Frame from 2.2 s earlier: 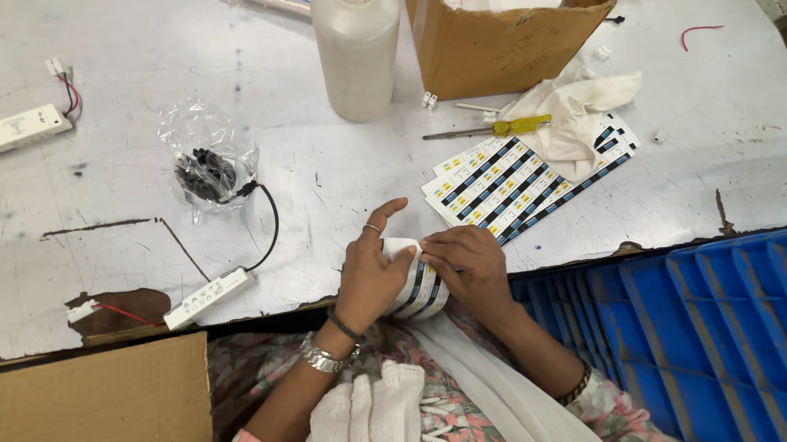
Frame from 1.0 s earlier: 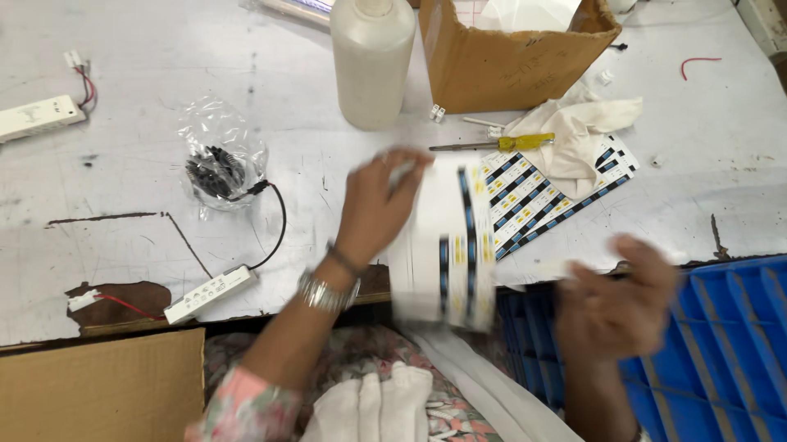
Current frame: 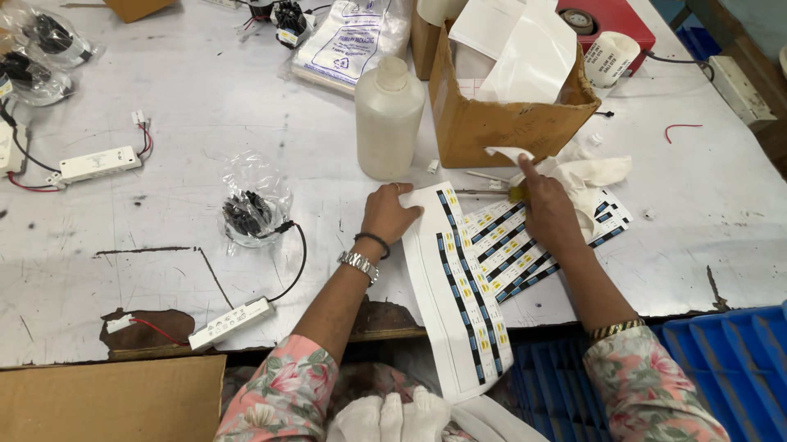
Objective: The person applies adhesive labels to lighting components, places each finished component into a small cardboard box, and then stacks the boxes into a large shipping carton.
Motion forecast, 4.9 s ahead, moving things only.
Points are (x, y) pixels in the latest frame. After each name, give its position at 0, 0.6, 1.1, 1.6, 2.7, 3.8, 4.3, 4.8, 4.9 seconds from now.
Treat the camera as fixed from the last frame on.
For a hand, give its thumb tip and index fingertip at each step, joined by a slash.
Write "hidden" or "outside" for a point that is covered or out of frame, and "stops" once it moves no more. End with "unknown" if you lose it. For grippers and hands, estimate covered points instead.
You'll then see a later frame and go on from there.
white label sheet with few strips: (457, 292) (452, 283) (455, 258) stops
small adhesive label: (509, 153) (507, 160) (523, 166) (298, 152) hidden (305, 152) (309, 161) (386, 259) (368, 260)
yellow-handled screwdriver: (507, 193) (498, 198) (524, 197) stops
bagged downlight with driver: (252, 215) (252, 215) (252, 215) (235, 228) (260, 245) (265, 241) (269, 247) (276, 257) (280, 258)
left hand: (420, 209)/(408, 188) (427, 201)/(412, 185) (244, 240)/(243, 239) (294, 251)/(302, 234) (310, 270)/(315, 274) (325, 271)/(317, 256) (326, 287)/(309, 246) (333, 306)/(320, 257) (336, 308)/(325, 258)
right hand: (528, 202)/(525, 157) (526, 209)/(527, 167) (483, 256)/(542, 187) (303, 244)/(341, 166) (298, 264)/(240, 225) (330, 232)/(337, 162) (338, 238)/(340, 169) (381, 252)/(377, 241) (371, 261)/(370, 258)

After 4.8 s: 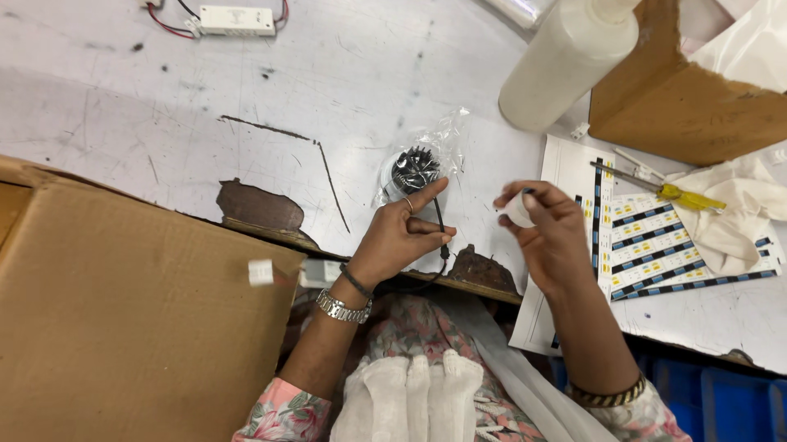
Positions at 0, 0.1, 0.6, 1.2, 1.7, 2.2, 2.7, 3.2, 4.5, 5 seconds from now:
small adhesive label: (520, 209) (495, 202) (451, 221) (447, 224) (445, 223) (448, 226) (441, 223) (437, 223) (445, 224) (452, 225)
bagged downlight with driver: (416, 169) (421, 172) (423, 172) (429, 170) (429, 172) (430, 172) (433, 169) (432, 170) (442, 173) (443, 178)
left hand: (444, 237)/(443, 180) (447, 241)/(448, 183) (449, 248)/(448, 187) (428, 207)/(450, 189) (441, 225)/(451, 190) (437, 222)/(452, 191) (436, 230)/(454, 185) (444, 228)/(457, 183) (435, 227)/(431, 198) (452, 230)/(451, 222)
right hand: (518, 199)/(517, 185) (498, 204)/(497, 200) (463, 218)/(463, 214) (457, 219)/(459, 218) (456, 219)/(458, 218) (455, 218)/(455, 217) (454, 214)/(452, 209) (451, 216)/(445, 212) (456, 218)/(451, 218) (454, 222)/(450, 222)

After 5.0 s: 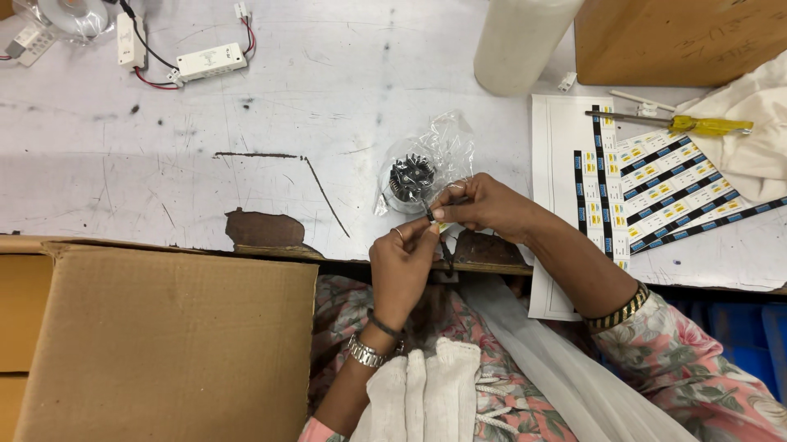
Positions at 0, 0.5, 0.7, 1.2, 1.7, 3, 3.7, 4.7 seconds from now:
small adhesive label: (437, 221) (441, 220) (445, 221) (444, 221) (443, 226) (430, 212) (313, 97) hidden
bagged downlight with driver: (411, 179) (411, 182) (413, 182) (409, 184) (408, 186) (397, 174) (345, 69) outside
left hand: (435, 227)/(434, 219) (441, 226)/(440, 219) (440, 227)/(436, 220) (439, 228)/(439, 221) (439, 225)/(446, 231) (424, 209)/(425, 222) (304, 64)/(303, 97) (398, 21)/outside
right hand: (438, 218)/(436, 218) (447, 220)/(440, 206) (450, 216)/(444, 201) (451, 211)/(448, 195) (456, 194)/(449, 182) (432, 215)/(436, 227) (490, 206)/(489, 240) (498, 222)/(495, 240)

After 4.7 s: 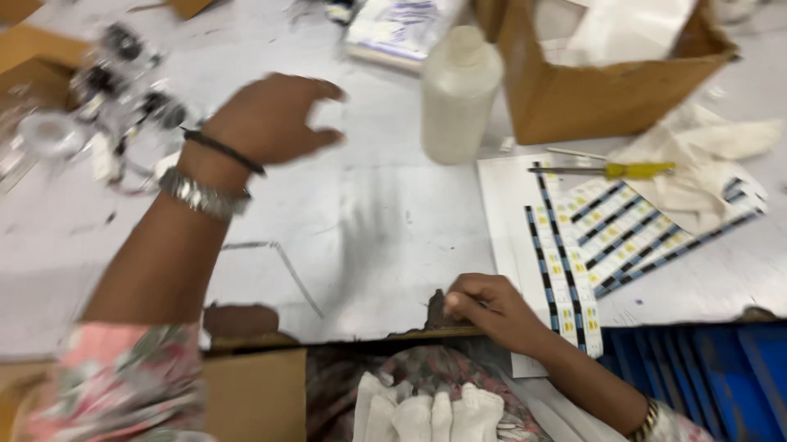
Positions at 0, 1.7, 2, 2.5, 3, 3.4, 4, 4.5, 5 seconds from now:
small brown cardboard box: hidden (104, 221) (377, 213) (362, 226) (358, 228) (382, 228) (372, 221) (372, 240) (407, 250)
bagged downlight with driver: hidden hidden hidden hidden hidden hidden (303, 286) (303, 286) (357, 301)
left hand: (332, 138)/(333, 94) outside (397, 271)/(367, 228) (304, 308)/(341, 251) (317, 323)/(332, 261) (325, 319)/(344, 258) (336, 277)/(285, 187) (316, 220)/(295, 240) (349, 235)/(334, 235)
right hand: (452, 295)/(453, 312) (246, 432)/(197, 342) (404, 228)/(399, 189) (371, 236)/(351, 206) (341, 235)/(321, 179) (398, 162)/(371, 145) (357, 263)/(343, 232) (389, 289)/(365, 267) (411, 308)/(374, 283)

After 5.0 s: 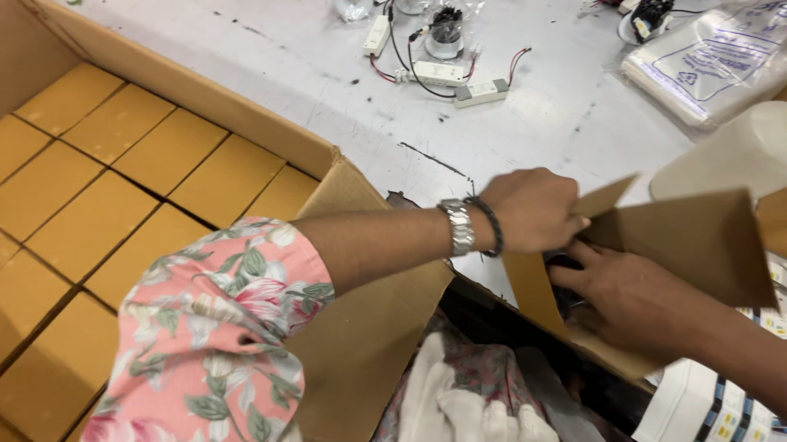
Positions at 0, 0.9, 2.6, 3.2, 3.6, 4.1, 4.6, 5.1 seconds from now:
small brown cardboard box: (590, 270) (355, 85) hidden outside stops
bagged downlight with driver: (566, 280) (674, 272) hidden (638, 140) stops
small brown cardboard box: hidden hidden (402, 87) (496, 218) (498, 214) (501, 213) (490, 216) (492, 220)
left hand: (583, 223)/(557, 216) (328, 31)/(318, 32) (417, 122)/outside (501, 252)/(513, 180) (501, 232)/(488, 163) (499, 249)/(472, 205) (470, 120)/(507, 88) (442, 217)/(515, 173)
right hand: (577, 320)/(551, 278) (652, 310)/(689, 287) (573, 264)/(610, 207) (548, 257)/(551, 222) (517, 267)/(522, 231) (540, 271)/(521, 246) (545, 274)/(525, 254) (559, 266)/(586, 184)

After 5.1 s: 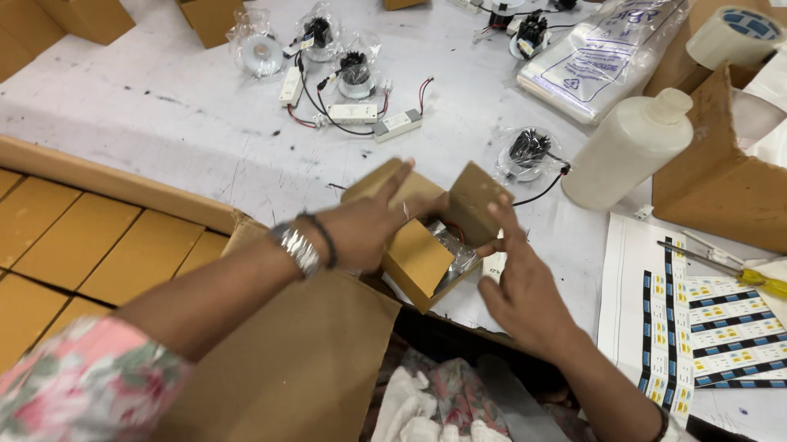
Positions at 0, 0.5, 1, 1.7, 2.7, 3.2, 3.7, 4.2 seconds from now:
small brown cardboard box: (430, 246) (430, 246) (466, 221) (266, 145) (179, 43) stops
bagged downlight with driver: (453, 248) hidden hidden (483, 239) (511, 212) (555, 193) (552, 212) (551, 203)
small brown cardboard box: hidden outside outside hidden hidden outside outside (489, 266)
left hand: (379, 254)/(437, 202) (441, 258)/(461, 229) (445, 252)/(434, 258) (260, 100)/(268, 97) unknown
right hand: (489, 282)/(492, 206) (464, 237)/(449, 211) (458, 263)/(457, 236) (496, 275)/(510, 239) (499, 239)/(499, 193) (545, 223)/(539, 188) (544, 243)/(534, 200) (537, 249)/(524, 233)

